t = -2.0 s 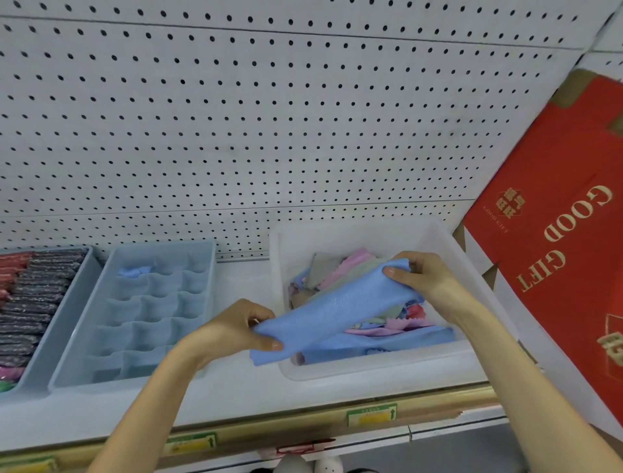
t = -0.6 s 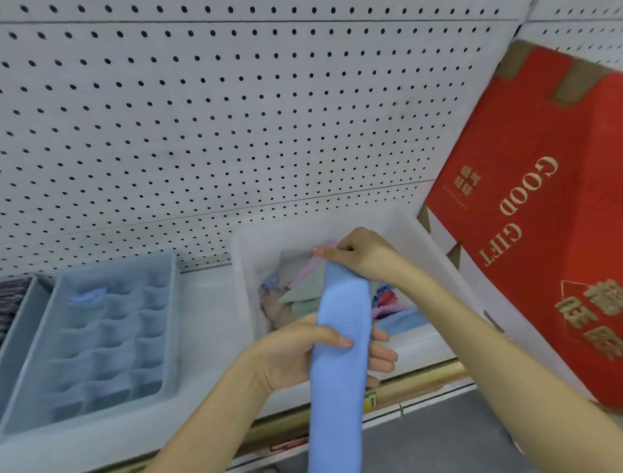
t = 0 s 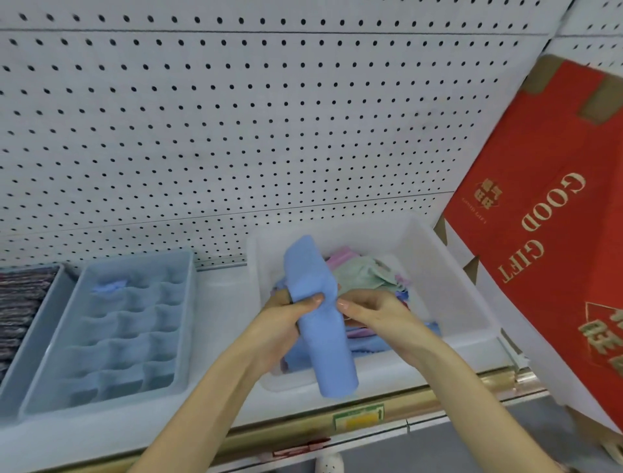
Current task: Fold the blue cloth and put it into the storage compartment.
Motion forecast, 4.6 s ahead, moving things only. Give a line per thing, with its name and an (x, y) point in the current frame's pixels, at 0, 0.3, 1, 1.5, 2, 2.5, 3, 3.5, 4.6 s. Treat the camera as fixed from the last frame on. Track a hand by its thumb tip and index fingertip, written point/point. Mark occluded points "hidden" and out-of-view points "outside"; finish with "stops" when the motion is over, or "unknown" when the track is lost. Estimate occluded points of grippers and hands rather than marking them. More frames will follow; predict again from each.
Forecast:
blue cloth: (320, 317) (316, 317) (312, 321) (305, 326) (305, 321) (295, 313) (291, 325) (289, 331) (214, 376)
left hand: (318, 299)/(325, 292) (326, 297)/(319, 286) (306, 301)/(288, 274) (298, 298)/(303, 287) (310, 328)/(314, 312) (287, 320)/(279, 296) (279, 376)/(289, 327) (292, 334)/(299, 340) (214, 392)/(218, 363)
right hand: (337, 300)/(328, 310) (330, 301)/(321, 308) (328, 296)/(332, 277) (314, 296)/(315, 287) (312, 268)/(314, 267) (309, 317)/(318, 304) (324, 367)/(298, 334) (305, 341)/(302, 341) (216, 397)/(241, 355)

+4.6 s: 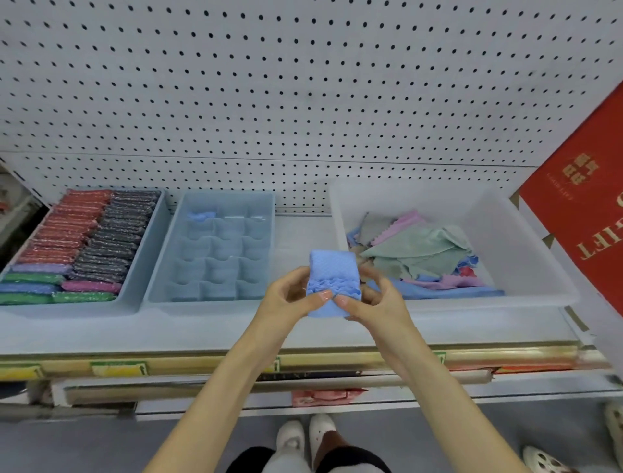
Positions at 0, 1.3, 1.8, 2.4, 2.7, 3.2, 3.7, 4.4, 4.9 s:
blue cloth: (333, 281) (239, 267) (197, 250) (225, 209) (231, 218) stops
blue cloth: (202, 216) (202, 216) (202, 216) (202, 216) (202, 216) (202, 216) (202, 216) (199, 214) (182, 204)
left hand: (334, 293)/(332, 274) (235, 264)/(241, 268) (194, 255)/(190, 251) (189, 222)/(178, 203) (180, 225)/(179, 207) (180, 229)/(181, 209) (178, 225)/(177, 212) (177, 229)/(186, 225) (148, 185)/(162, 178)
right hand: (331, 299)/(347, 273) (246, 262)/(261, 260) (195, 252)/(196, 249) (233, 210)/(229, 203) (242, 217)/(236, 217) (241, 220)/(230, 220) (238, 208)/(231, 201) (203, 214)/(212, 218) (188, 193)/(179, 200)

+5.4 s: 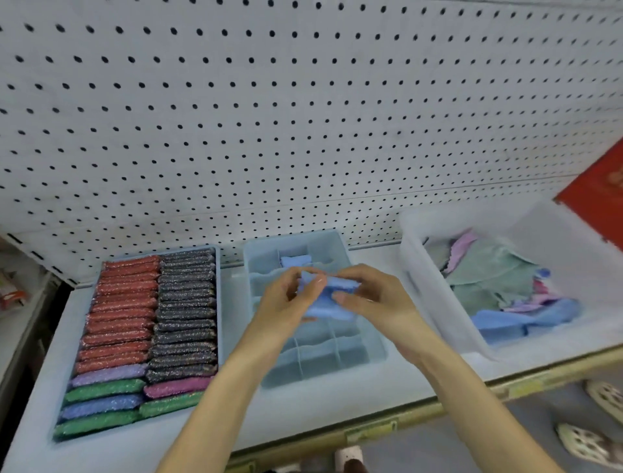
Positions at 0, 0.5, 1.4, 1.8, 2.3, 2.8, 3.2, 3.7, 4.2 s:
blue cloth: (328, 296) (442, 287) (573, 244) (571, 234) outside outside outside (622, 220) (605, 226)
left hand: (334, 274)/(330, 279) (426, 264)/(426, 265) (567, 232)/(545, 215) (562, 250)/(540, 217) outside/(614, 163) outside/(611, 167) (590, 188)/(617, 179) (618, 193)/(614, 192) (566, 195)/(579, 197)
right hand: (332, 295)/(331, 285) (455, 257)/(444, 262) (585, 273)/(565, 232) (592, 206)/(586, 225) outside outside/(611, 174) (603, 202)/(618, 168) (618, 198)/outside (618, 185)/outside

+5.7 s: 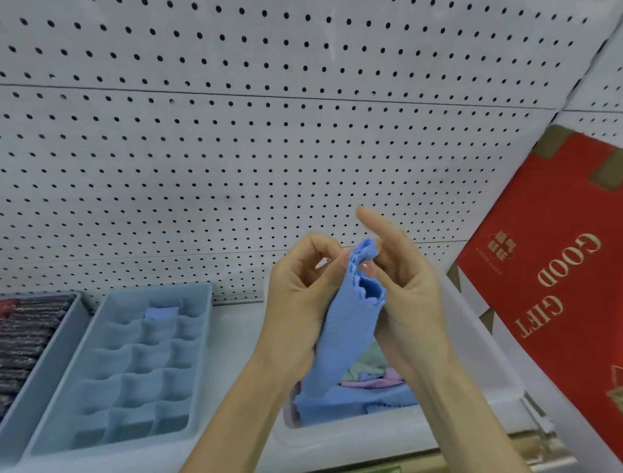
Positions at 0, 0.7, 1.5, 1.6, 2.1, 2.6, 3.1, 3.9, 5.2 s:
blue cloth: (349, 317) (355, 303) (357, 292) (370, 280) (368, 288) (369, 294) (349, 333) (357, 342) (354, 328)
left hand: (359, 257)/(347, 273) (338, 254)/(345, 248) (344, 233)/(354, 234) (365, 259)/(362, 242) (372, 288)/(383, 273) (370, 293)/(377, 291) (355, 309)/(356, 301) (341, 313)/(357, 304) (351, 324)/(362, 319)
right hand: (348, 279)/(354, 232) (369, 255)/(371, 246) (372, 245)/(377, 248) (374, 233)/(379, 239) (379, 220)/(382, 225) (388, 227)/(389, 232) (363, 315)/(368, 326) (374, 315)/(358, 302) (371, 323)/(375, 293)

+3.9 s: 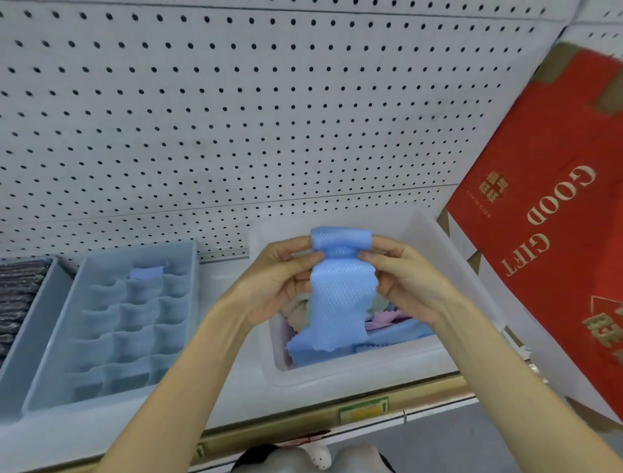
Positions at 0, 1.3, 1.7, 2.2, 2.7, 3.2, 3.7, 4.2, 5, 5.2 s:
blue cloth: (342, 285) (340, 273) (321, 298) (323, 305) (325, 300) (320, 295) (319, 288) (328, 283) (328, 289) (328, 295)
left hand: (325, 258)/(342, 248) (336, 269)/(348, 264) (313, 285)/(333, 288) (303, 271)/(340, 285) (317, 303)/(332, 288) (307, 290)/(332, 289) (316, 293)/(328, 280) (319, 292)/(312, 262) (327, 305)/(328, 307) (324, 300)/(309, 309)
right hand: (358, 257)/(342, 245) (356, 266)/(361, 236) (325, 321)/(325, 302) (337, 285)/(330, 282) (338, 286)/(328, 279) (333, 307)/(323, 296) (332, 305)/(324, 304) (337, 307)/(338, 294) (338, 295)/(334, 292) (334, 301)/(339, 299)

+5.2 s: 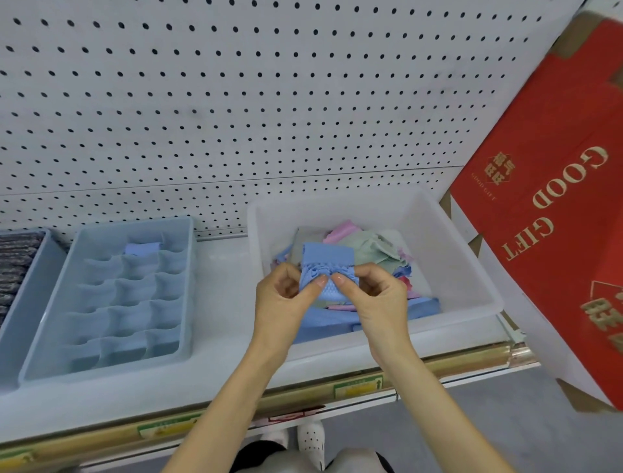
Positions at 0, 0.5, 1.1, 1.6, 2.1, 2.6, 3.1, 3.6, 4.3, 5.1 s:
blue cloth: (327, 272) (329, 289) (322, 301) (296, 279) (227, 295) (90, 277) (109, 244) (98, 250) (105, 252) (105, 252)
left hand: (323, 277)/(307, 286) (326, 298)/(328, 272) (306, 306)/(315, 286) (269, 269)/(286, 279) (219, 297)/(215, 298) (46, 289)/(53, 284) (70, 273)/(85, 267) (70, 275)/(88, 270) (68, 275)/(86, 271) (301, 275)/(288, 253)
right hand: (334, 278)/(338, 276) (332, 298)/(355, 293) (326, 308)/(320, 290) (324, 288)/(307, 287) (233, 283)/(230, 276) (95, 281)/(96, 276) (125, 257)/(115, 249) (106, 252)/(111, 254) (113, 241)/(118, 246) (348, 308)/(346, 283)

